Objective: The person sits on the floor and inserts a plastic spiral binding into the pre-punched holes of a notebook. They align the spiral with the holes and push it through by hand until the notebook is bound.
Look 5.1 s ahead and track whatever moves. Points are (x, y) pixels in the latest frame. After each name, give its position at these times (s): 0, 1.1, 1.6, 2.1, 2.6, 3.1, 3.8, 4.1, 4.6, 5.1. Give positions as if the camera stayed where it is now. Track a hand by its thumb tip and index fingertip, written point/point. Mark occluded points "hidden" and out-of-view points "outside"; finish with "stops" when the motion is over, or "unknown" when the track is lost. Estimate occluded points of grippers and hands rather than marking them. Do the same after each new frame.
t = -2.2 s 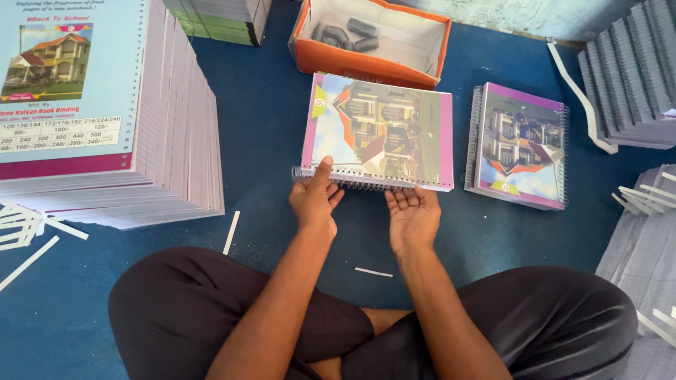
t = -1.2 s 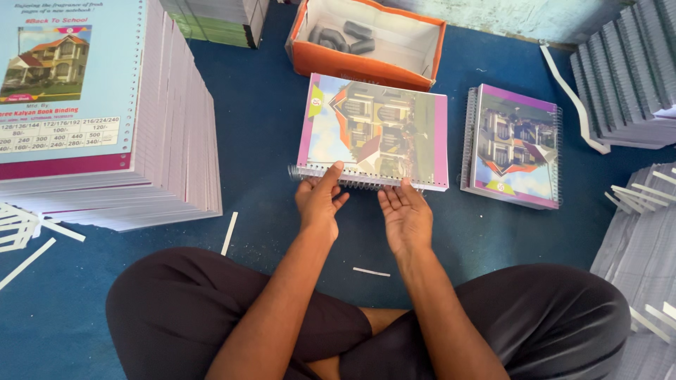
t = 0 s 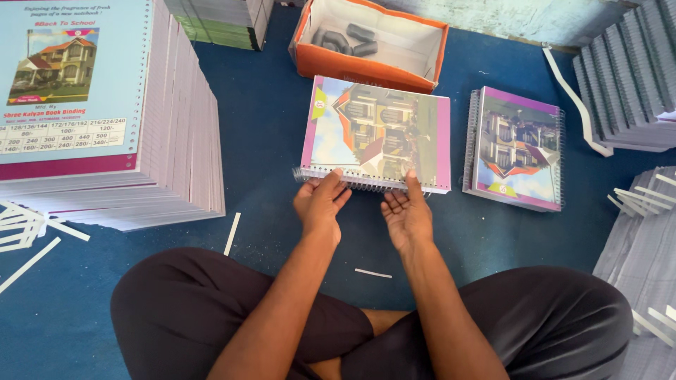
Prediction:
left hand: (337, 171)/(329, 176) (324, 165)/(323, 176) (331, 169)/(320, 182) (336, 173)/(329, 174) (315, 166)/(320, 167) (321, 162)/(316, 180) (345, 169)/(334, 184) (341, 168)/(335, 181) (319, 171)/(322, 169) (321, 161)/(326, 175)
right hand: (411, 175)/(400, 184) (429, 181)/(408, 184) (414, 185)/(406, 182) (420, 175)/(403, 185) (414, 179)/(406, 186) (410, 190)/(411, 187) (427, 177)/(404, 186) (436, 185)/(411, 185) (432, 178)/(414, 184) (429, 183)/(420, 185)

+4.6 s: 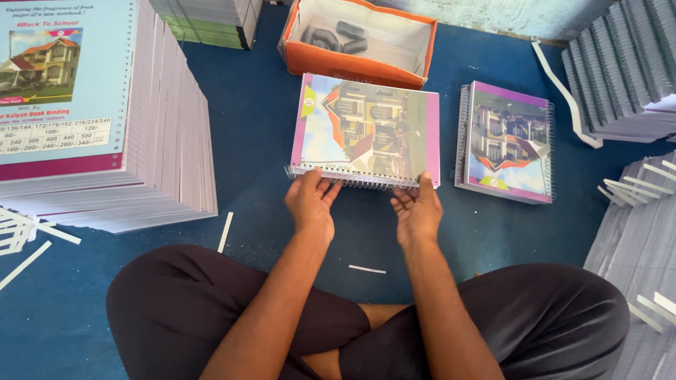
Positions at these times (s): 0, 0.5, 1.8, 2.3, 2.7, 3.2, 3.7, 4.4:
left hand: (316, 167)/(318, 165) (318, 156)/(322, 171) (326, 164)/(318, 179) (310, 168)/(312, 165) (301, 161)/(310, 168) (304, 159)/(318, 168) (343, 166)/(338, 176) (329, 167)/(329, 176)
right hand: (429, 172)/(411, 179) (425, 178)/(416, 180) (417, 179)/(405, 179) (414, 172)/(402, 181) (413, 180)/(408, 179) (406, 181)/(410, 179) (405, 180)/(402, 181) (405, 176)/(397, 185)

